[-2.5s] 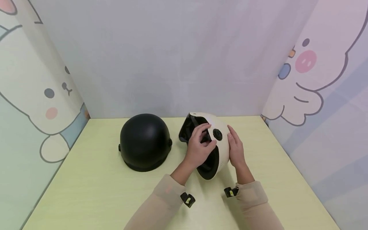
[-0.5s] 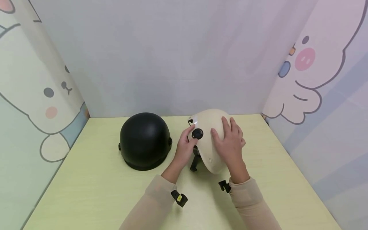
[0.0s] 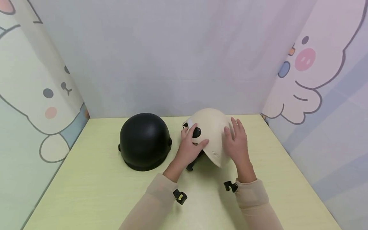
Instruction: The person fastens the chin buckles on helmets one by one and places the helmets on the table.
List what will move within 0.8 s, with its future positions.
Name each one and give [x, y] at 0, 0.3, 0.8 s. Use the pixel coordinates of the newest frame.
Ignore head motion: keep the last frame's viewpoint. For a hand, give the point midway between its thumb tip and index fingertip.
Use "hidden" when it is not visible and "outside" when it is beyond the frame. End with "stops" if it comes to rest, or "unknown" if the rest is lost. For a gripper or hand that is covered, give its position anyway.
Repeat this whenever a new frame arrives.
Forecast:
left hand: [203, 131] [198, 133] [195, 130]

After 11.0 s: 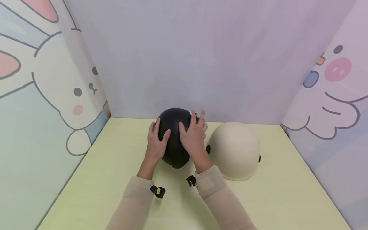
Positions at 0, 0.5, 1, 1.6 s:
right hand: [185, 116] [191, 118] [187, 120] [178, 120]

